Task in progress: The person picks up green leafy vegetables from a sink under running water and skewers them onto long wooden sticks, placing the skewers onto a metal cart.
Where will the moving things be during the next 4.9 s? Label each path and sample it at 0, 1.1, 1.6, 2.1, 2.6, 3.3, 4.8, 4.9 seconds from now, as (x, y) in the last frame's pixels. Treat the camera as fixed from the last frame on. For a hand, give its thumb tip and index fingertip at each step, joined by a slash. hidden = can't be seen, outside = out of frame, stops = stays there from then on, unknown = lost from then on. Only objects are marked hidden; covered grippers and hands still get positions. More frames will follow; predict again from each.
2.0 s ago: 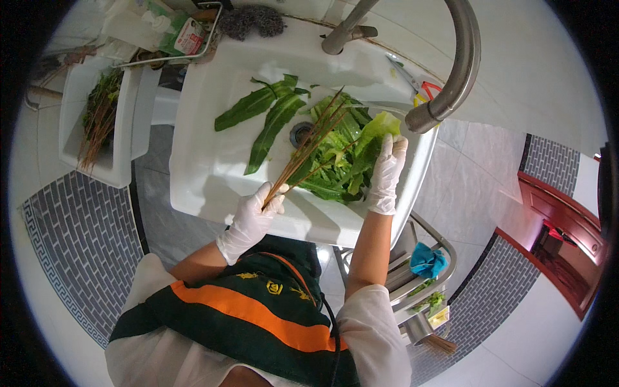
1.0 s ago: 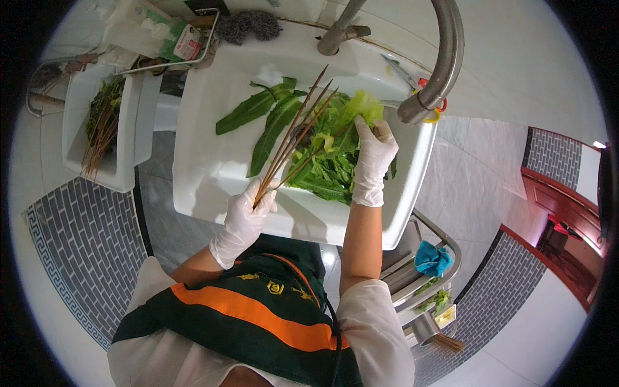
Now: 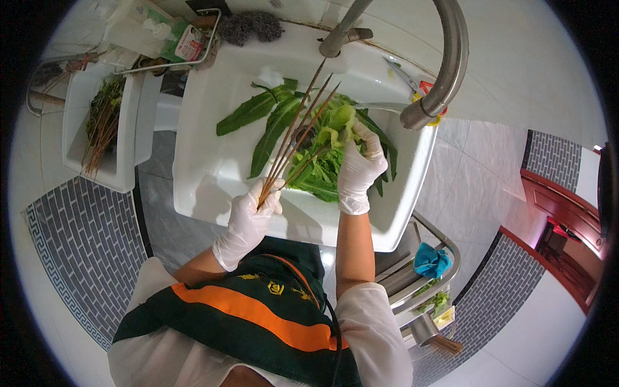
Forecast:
bunch of wooden skewers: (287, 150) (236, 125) (265, 121) (265, 117) (258, 119) (239, 152) (296, 90) (294, 97)
light green lettuce leaf: (339, 121) (450, 231) (447, 331) (445, 345) (433, 298) hidden hidden hidden
single wooden skewer: (302, 167) (386, 259) (410, 324) (412, 344) (396, 307) hidden hidden hidden
left hand: (275, 194)/(280, 184) (247, 157)/(255, 151) (269, 147)/(274, 141) (267, 143)/(270, 136) (263, 147)/(267, 139) (242, 184)/(247, 174) (293, 130)/(300, 133) (287, 137)/(292, 139)
right hand: (352, 133)/(356, 125) (413, 254)/(407, 243) (431, 326)/(429, 322) (428, 342)/(426, 339) (416, 302)/(418, 301) (322, 142)/(328, 142) (354, 119)/(355, 117) (354, 120)/(355, 117)

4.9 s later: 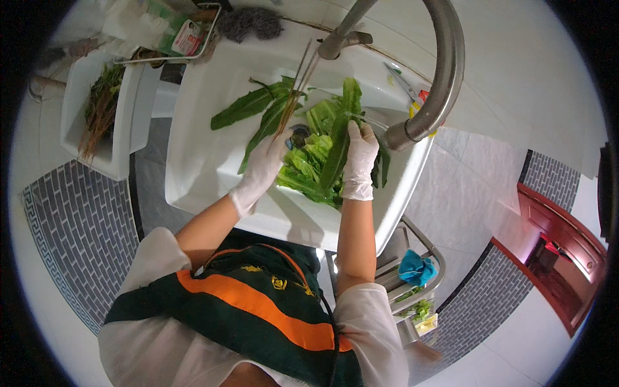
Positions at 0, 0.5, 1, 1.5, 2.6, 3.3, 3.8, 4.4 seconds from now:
bunch of wooden skewers: (293, 99) (271, 161) (266, 161) (265, 163) (251, 173) (281, 168) stops
long green lettuce leaf: (341, 131) (342, 126) (336, 124) (328, 129) (290, 151) (326, 149) stops
single wooden skewer: hidden (295, 167) (290, 169) (287, 172) (264, 179) (292, 178) stops
small pale lettuce leaf: hidden hidden hidden hidden (345, 136) (356, 137) (354, 147) (343, 149)
left hand: (283, 140)/(288, 140) (259, 197)/(264, 188) (253, 199)/(255, 196) (253, 203)/(255, 202) (236, 208)/(236, 206) (260, 203)/(258, 200) stops
right hand: (352, 125)/(354, 122) (347, 137)/(350, 133) (343, 143)/(348, 137) (326, 157)/(333, 149) (340, 140)/(344, 138) (358, 141)/(359, 132) (356, 147)/(359, 140) (344, 156)/(349, 146)

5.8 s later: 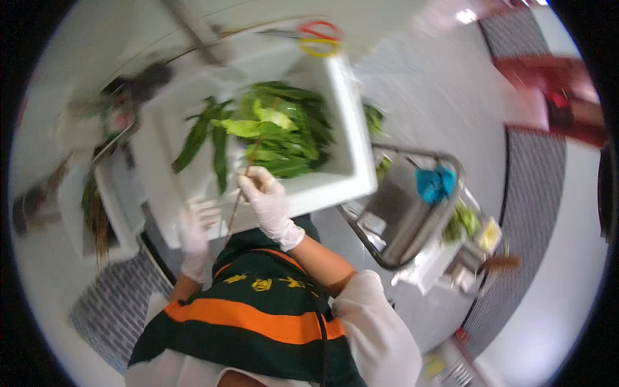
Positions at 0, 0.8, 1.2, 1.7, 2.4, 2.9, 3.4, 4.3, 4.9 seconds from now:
bunch of wooden skewers: hidden (192, 147) (199, 145) (189, 163) (217, 165) (214, 136) (218, 120) (224, 147) (226, 142)
long green lettuce leaf: (253, 126) (501, 261) (460, 225) (460, 216) hidden hidden hidden hidden hidden
single wooden skewer: (241, 189) (444, 265) (432, 258) hidden hidden hidden hidden hidden hidden
small pale lettuce leaf: (276, 118) (509, 261) (465, 225) hidden hidden hidden hidden hidden hidden
green lettuce leaf: hidden hidden hidden hidden (290, 115) (241, 141) (238, 151) (258, 93) (263, 101)
left hand: (190, 203)/(203, 196) (209, 174)/(218, 167) (213, 174)/(221, 166) (199, 192)/(206, 179) (221, 195)/(222, 185) (237, 162)/(231, 154) (221, 155)/(225, 150) (219, 181)/(220, 172) (219, 178)/(219, 168)
right hand: (243, 180)/(240, 176) (480, 264)/(481, 260) (449, 240)/(452, 237) (460, 224)/(465, 222) (295, 127)/(300, 125) (259, 117)/(264, 119) (247, 149)/(243, 133) (262, 98)/(260, 98) (264, 94)/(258, 97)

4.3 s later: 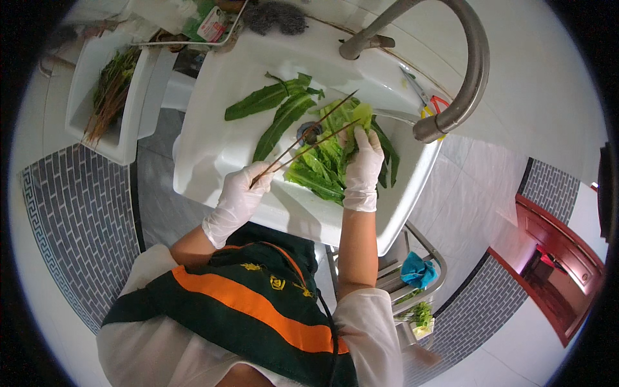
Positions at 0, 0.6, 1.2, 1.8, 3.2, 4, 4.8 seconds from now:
bunch of wooden skewers: (298, 147) (305, 147) (304, 148) (292, 158) (291, 156) (291, 155) (239, 146)
green lettuce leaf: (360, 121) (359, 131) (363, 120) (346, 127) (347, 127) (342, 123) (293, 116)
left hand: (271, 176)/(276, 166) (275, 175)/(280, 165) (272, 174)/(276, 164) (268, 185)/(271, 178) (262, 181)/(264, 171) (260, 183)/(266, 171) (226, 174)/(231, 162)
right hand: (361, 129)/(357, 125) (365, 127)/(356, 123) (365, 127)/(367, 122) (344, 140)/(351, 133) (365, 131)/(367, 125) (353, 134)/(359, 125) (358, 149)/(358, 142)

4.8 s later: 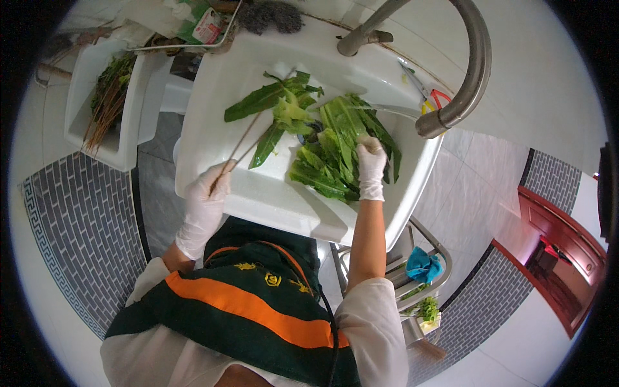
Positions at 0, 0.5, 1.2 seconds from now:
bunch of wooden skewers: (240, 147) (237, 136) (280, 150)
green lettuce leaf: (292, 114) (280, 107) (322, 125)
light green lettuce leaf: hidden (335, 136) (348, 104)
left hand: (228, 175)/(232, 163) (221, 174)/(224, 161) (250, 184)/(256, 171)
right hand: (359, 146)/(359, 139) (337, 153)/(345, 150) (346, 126)/(350, 116)

